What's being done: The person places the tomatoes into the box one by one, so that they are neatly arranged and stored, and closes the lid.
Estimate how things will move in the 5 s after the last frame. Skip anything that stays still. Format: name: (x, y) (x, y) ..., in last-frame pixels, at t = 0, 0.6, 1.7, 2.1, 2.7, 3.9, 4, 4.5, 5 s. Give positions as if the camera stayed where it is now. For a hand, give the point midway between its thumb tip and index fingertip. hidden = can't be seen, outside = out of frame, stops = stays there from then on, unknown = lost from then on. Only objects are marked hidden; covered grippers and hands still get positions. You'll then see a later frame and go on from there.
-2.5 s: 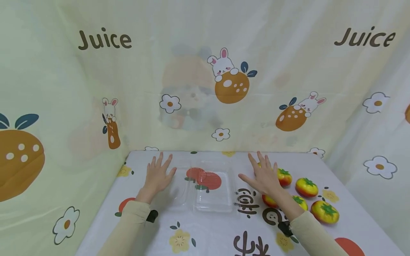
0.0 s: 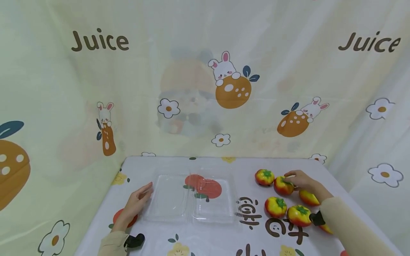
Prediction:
yellow-red tomato: (284, 186) (282, 186) (256, 164) (229, 166) (207, 177) (205, 180) (205, 180) (207, 177) (208, 177)
left hand: (161, 186) (161, 186) (161, 185) (160, 185) (161, 186) (158, 181) (158, 177) (162, 173) (164, 176)
right hand: (288, 177) (287, 177) (263, 156) (235, 160) (215, 172) (213, 174) (213, 174) (215, 173) (216, 172)

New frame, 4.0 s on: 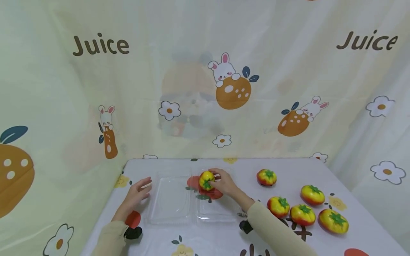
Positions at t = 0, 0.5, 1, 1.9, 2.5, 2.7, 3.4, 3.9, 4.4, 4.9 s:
right hand: (215, 175) (217, 174) (218, 172) (218, 172) (234, 161) (247, 156) (272, 163) (275, 168) (272, 170) (267, 167)

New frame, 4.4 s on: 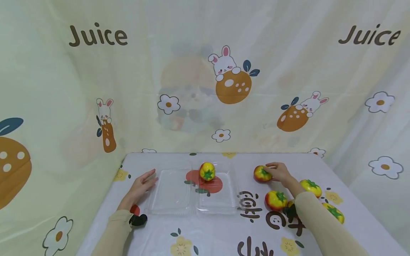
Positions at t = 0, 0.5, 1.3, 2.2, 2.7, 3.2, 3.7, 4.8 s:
yellow-red tomato: (263, 174) (259, 170) (228, 167) (213, 182) (212, 186) (208, 185) stops
right hand: (270, 165) (265, 162) (235, 160) (219, 174) (217, 180) stops

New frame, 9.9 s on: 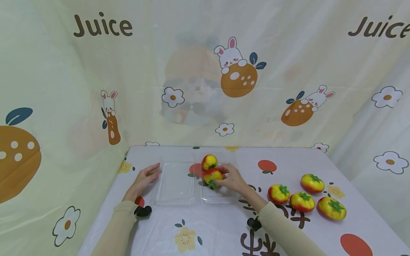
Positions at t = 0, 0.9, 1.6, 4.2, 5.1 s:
right hand: (221, 174) (223, 173) (222, 172) (316, 174) (313, 174)

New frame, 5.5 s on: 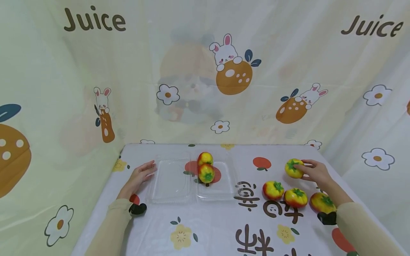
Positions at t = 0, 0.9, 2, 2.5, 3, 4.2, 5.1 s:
yellow-red tomato: (295, 169) (240, 165) (209, 184) (208, 185) (209, 186) (219, 187) (219, 187)
right hand: (302, 162) (247, 160) (217, 179) (216, 181) (218, 180) (229, 171) (285, 185)

